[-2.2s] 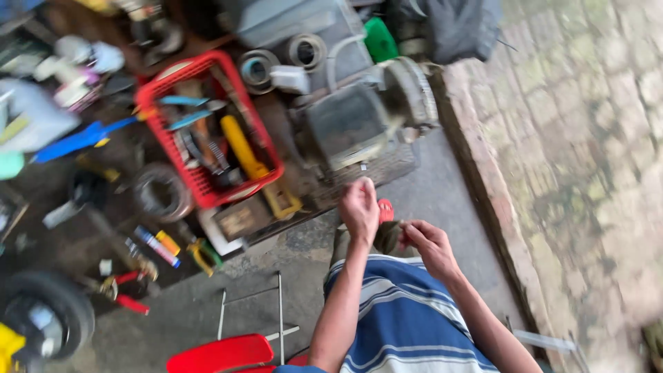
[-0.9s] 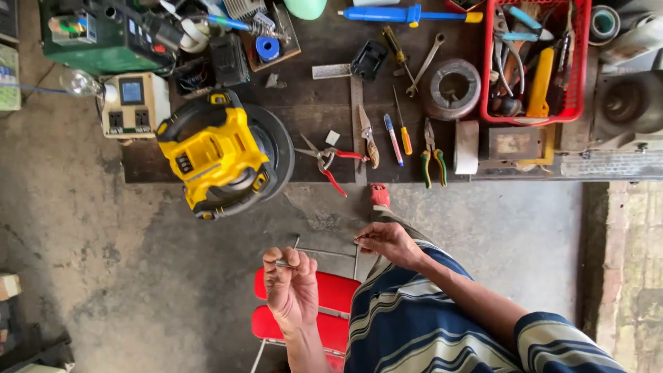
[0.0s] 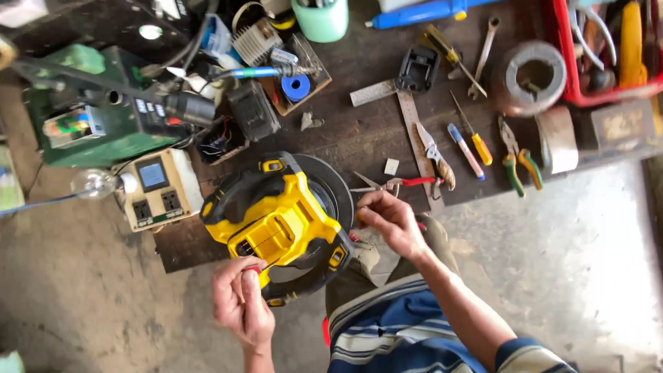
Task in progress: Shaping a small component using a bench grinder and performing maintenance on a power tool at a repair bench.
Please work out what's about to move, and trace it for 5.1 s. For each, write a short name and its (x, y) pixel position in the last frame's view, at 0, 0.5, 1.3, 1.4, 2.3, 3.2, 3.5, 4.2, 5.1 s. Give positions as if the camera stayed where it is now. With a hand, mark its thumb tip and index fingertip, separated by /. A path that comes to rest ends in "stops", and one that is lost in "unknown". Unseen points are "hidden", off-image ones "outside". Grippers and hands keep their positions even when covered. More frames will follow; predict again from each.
small gray-white square piece: (253, 269) (254, 251) (280, 299) (279, 297) (269, 270) (268, 277) hidden hidden (273, 278)
small red piece: hidden (349, 234) (304, 297) (303, 293) hidden hidden (279, 257) (283, 257) (275, 281)
left hand: (248, 275)/(249, 262) (247, 259)/(248, 247) (287, 304)/(281, 302) (288, 301)/(279, 304) (263, 275)/(263, 269) (281, 278)/(268, 277) (274, 280)/(265, 273) (272, 285)/(268, 276) (269, 281)/(265, 282)
right hand: (361, 212)/(360, 208) (349, 242)/(347, 232) (294, 318)/(280, 297) (291, 312)/(280, 293) (270, 259)/(268, 258) (264, 274)/(265, 264) (264, 274)/(262, 264) (267, 275)/(268, 269) (280, 281)/(246, 282)

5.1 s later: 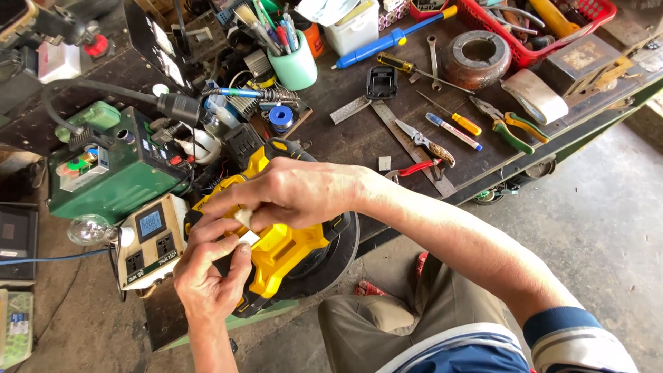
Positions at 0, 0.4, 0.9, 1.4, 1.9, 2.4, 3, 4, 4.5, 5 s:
left hand: (244, 243)/(238, 242) (245, 245)/(237, 244) (243, 245)/(237, 245) (244, 243)/(237, 242) (245, 243)/(238, 242) (241, 246)/(235, 240) (244, 245)/(237, 239) (254, 236)/(246, 224) (252, 238)/(250, 231) (259, 237)/(253, 226)
right hand: (251, 222)/(205, 208) (252, 223)/(248, 224) (245, 216)/(233, 222) (252, 228)/(260, 221) (265, 223)/(255, 231) (261, 212)/(261, 226) (256, 214)/(266, 212) (246, 222)/(263, 212) (247, 227)/(259, 218) (255, 223)/(269, 220)

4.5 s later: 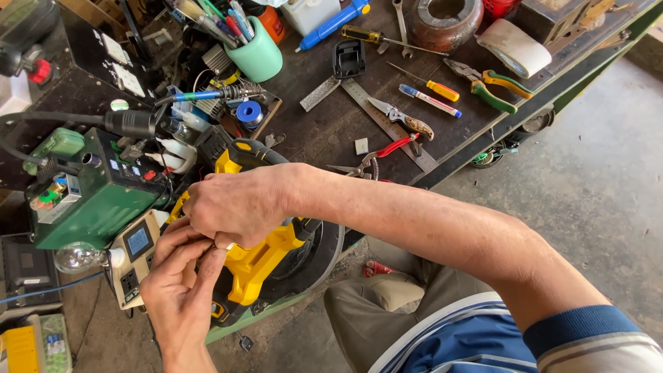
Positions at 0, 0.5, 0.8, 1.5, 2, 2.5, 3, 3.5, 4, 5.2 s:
small gray-white square piece: (226, 246) (227, 244) (227, 238) (227, 239) (224, 241) (208, 247) (217, 244) (223, 243) (310, 236) outside
left hand: (220, 251)/(218, 244) (228, 248)/(222, 238) (228, 248)/(221, 242) (226, 247)/(220, 249) (225, 246)/(217, 246) (211, 250)/(199, 249) (218, 247)/(207, 249) (223, 249)/(218, 250) (313, 258)/(318, 265) outside
right hand: (217, 239)/(228, 228) (222, 235)/(236, 229) (234, 244)/(208, 235) (247, 250)/(221, 233) (239, 242)/(234, 233) (261, 226)/(218, 192) (250, 239)/(224, 227) (253, 243)/(210, 211) (334, 212)/(317, 202) outside

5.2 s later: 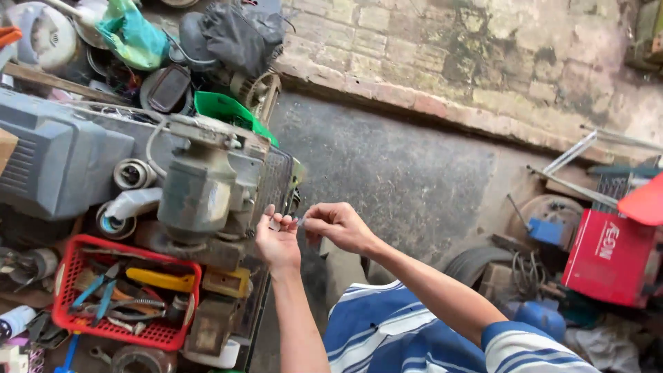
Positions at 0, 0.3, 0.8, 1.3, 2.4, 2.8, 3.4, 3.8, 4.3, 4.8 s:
small gray-white square piece: (301, 222) (282, 160) (263, 145) (251, 140) stops
left hand: (267, 218)/(270, 210) (244, 204)/(251, 185) (263, 160)/(267, 158) (252, 141)/(253, 141) (250, 147)/(246, 142) (250, 152)/(246, 146) (251, 150)/(244, 143) (252, 148)/(245, 140) stops
right hand: (304, 224)/(301, 228) (283, 164)/(281, 167) (265, 146)/(264, 147) (253, 142)/(253, 140) (250, 141)/(251, 141) stops

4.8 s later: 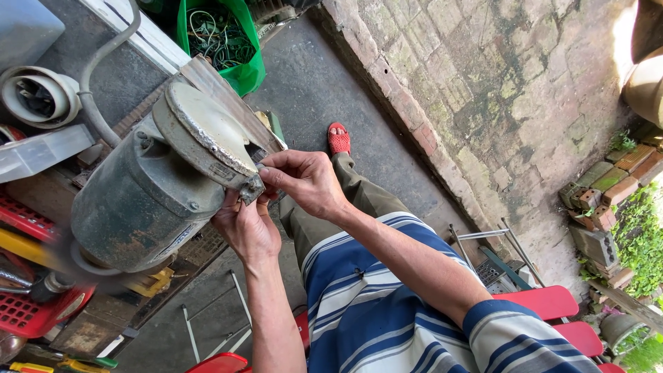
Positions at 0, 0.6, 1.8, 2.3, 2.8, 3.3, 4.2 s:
small gray-white square piece: (260, 167) (260, 166) (259, 167) (260, 164) (278, 192) (288, 213) (294, 222)
left hand: (253, 178)/(252, 167) (255, 179)/(249, 166) (252, 180)/(245, 167) (257, 176)/(250, 165) (276, 199)/(278, 199) (280, 218)/(283, 216) (298, 222)/(291, 228)
right hand: (260, 173)/(258, 169) (260, 172)/(261, 169) (258, 173)/(259, 169) (263, 170)/(263, 166) (279, 198)/(277, 186) (294, 210)/(288, 206) (301, 220)/(294, 219)

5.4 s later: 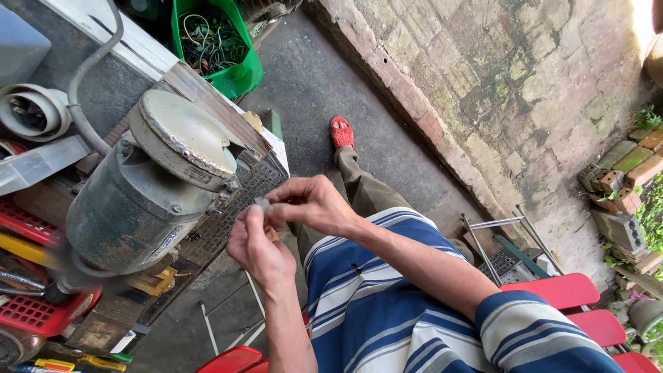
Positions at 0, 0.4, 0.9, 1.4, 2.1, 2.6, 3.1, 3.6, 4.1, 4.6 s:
small gray-white square piece: (262, 203) (244, 176) (239, 180) (262, 164) (251, 175) hidden hidden hidden hidden hidden
left hand: (259, 206)/(266, 213) (232, 179)/(245, 195) (216, 183)/(237, 198) (263, 174)/(270, 188) (252, 180)/(251, 175) (251, 182)/(273, 198) (242, 183)/(248, 198) (243, 191)/(233, 201) (235, 203)/(244, 211) (254, 212)/(260, 213)
right hand: (267, 215)/(266, 206) (244, 184)/(243, 179) (238, 184)/(241, 182) (268, 168)/(269, 171) (255, 180)/(252, 172) (257, 179)/(250, 171) (244, 171)/(246, 163) (244, 176)/(244, 169) (241, 200)/(241, 194) (269, 222)/(266, 217)

